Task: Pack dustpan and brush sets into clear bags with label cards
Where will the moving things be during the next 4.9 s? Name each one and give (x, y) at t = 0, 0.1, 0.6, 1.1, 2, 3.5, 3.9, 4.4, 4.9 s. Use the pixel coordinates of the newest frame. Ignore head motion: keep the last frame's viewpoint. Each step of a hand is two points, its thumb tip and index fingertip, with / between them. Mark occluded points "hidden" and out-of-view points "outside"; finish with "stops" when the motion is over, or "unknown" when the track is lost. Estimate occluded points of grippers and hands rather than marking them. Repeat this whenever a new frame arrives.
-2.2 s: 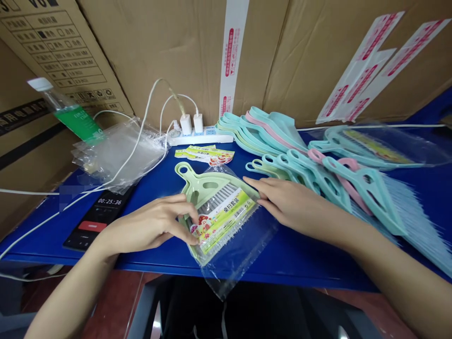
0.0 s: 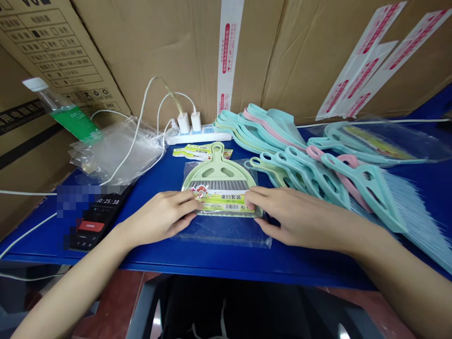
left hand: (195, 213)/(201, 212) (195, 213)/(200, 213) (195, 212)/(201, 214) (194, 211)/(199, 214) (195, 212)/(195, 218) (186, 235)/(186, 244) (186, 234)/(195, 240) (186, 212)/(194, 220) (192, 211)/(198, 211)
right hand: (259, 213)/(254, 218) (258, 213)/(254, 218) (262, 215)/(256, 220) (260, 212)/(260, 219) (246, 210)/(255, 224) (249, 214)/(225, 216) (249, 215)/(225, 216) (240, 217)/(227, 216) (249, 224)/(224, 214)

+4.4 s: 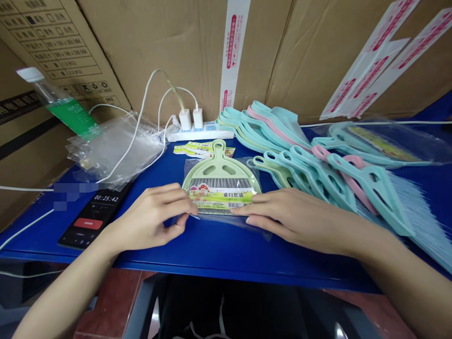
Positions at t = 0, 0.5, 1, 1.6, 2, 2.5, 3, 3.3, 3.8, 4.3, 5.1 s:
green dustpan and brush set in clear labeled bag: (221, 186) (222, 185) (222, 185) (221, 185) (222, 185) (222, 186) (223, 186) (225, 196) stops
left hand: (188, 211)/(196, 220) (193, 210)/(200, 210) (196, 209)/(198, 212) (196, 211)/(197, 215) (197, 212)/(198, 216) (198, 210)/(197, 211) (196, 211)/(195, 217) (200, 224)/(195, 232) (200, 223)/(196, 231) (200, 220)/(199, 225) (197, 210)/(196, 211)
right hand: (243, 217)/(229, 216) (252, 224)/(226, 213) (248, 213)/(238, 224) (247, 214)/(237, 229) (245, 217)/(238, 226) (247, 209)/(238, 220) (247, 213)/(241, 229) (248, 232)/(255, 250) (247, 225)/(256, 240) (247, 218)/(251, 229) (247, 213)/(237, 207)

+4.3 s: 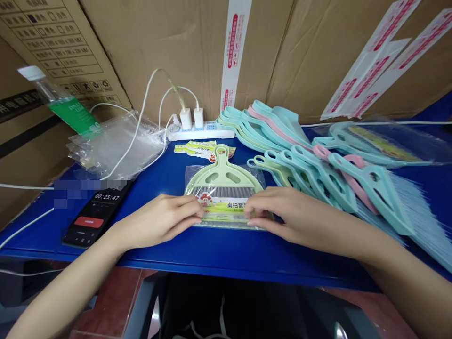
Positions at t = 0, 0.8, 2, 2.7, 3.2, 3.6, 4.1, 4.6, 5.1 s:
left hand: (201, 218)/(200, 224) (198, 208)/(198, 209) (187, 200)/(197, 202) (181, 203)/(190, 196) (180, 210)/(190, 201) (181, 209)/(191, 201) (202, 223)/(221, 221) (205, 222)/(223, 213) (207, 221)/(221, 210)
right hand: (248, 217)/(252, 227) (248, 212)/(238, 206) (264, 202)/(241, 201) (264, 199)/(246, 194) (267, 206)/(256, 216) (250, 214)/(240, 221) (249, 218)/(220, 221) (250, 214)/(221, 213) (249, 215)/(223, 213)

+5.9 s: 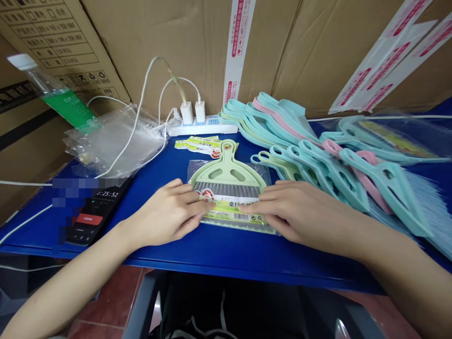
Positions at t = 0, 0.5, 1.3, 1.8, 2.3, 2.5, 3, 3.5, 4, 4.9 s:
left hand: (204, 210)/(211, 207) (197, 208)/(205, 209) (186, 201)/(181, 212) (187, 203)/(177, 216) (201, 208)/(204, 207) (201, 211)/(221, 204) (199, 211)/(222, 206) (200, 212)/(222, 207) (200, 212)/(223, 207) (197, 211)/(212, 210)
right hand: (260, 208)/(239, 215) (271, 206)/(250, 218) (277, 203)/(274, 220) (275, 203)/(280, 219) (267, 202)/(269, 220) (255, 208)/(244, 217) (241, 210)/(236, 216) (244, 210)/(239, 218) (241, 212)/(235, 217) (239, 211)/(241, 218)

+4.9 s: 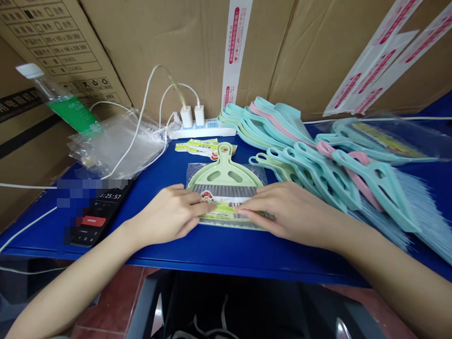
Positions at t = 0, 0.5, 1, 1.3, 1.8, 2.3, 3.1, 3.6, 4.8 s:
left hand: (198, 211)/(212, 210) (187, 206)/(206, 211) (176, 201)/(193, 210) (176, 201)/(190, 209) (185, 204)/(187, 214) (193, 206)/(199, 209) (199, 214)/(222, 207) (200, 214)/(222, 208) (196, 210)/(210, 209)

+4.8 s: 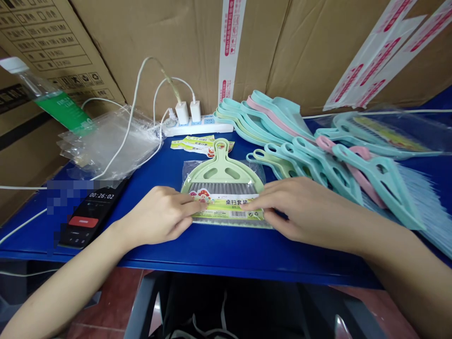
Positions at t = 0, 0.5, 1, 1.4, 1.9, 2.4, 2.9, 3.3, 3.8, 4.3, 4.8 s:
left hand: (190, 210)/(205, 209) (187, 206)/(195, 211) (182, 200)/(183, 212) (183, 201)/(177, 214) (181, 201)/(178, 210) (179, 196)/(187, 197) (204, 235)/(212, 206) (200, 223)/(209, 206) (201, 220)/(214, 208) (203, 217)/(214, 207) (204, 219)/(218, 205)
right hand: (263, 204)/(251, 218) (276, 201)/(257, 211) (275, 199)/(264, 213) (271, 197)/(277, 212) (268, 193)/(275, 208) (268, 190)/(269, 203) (253, 200)/(229, 197) (248, 215)/(226, 209) (243, 218)/(222, 208) (245, 213)/(227, 211) (244, 214)/(228, 210)

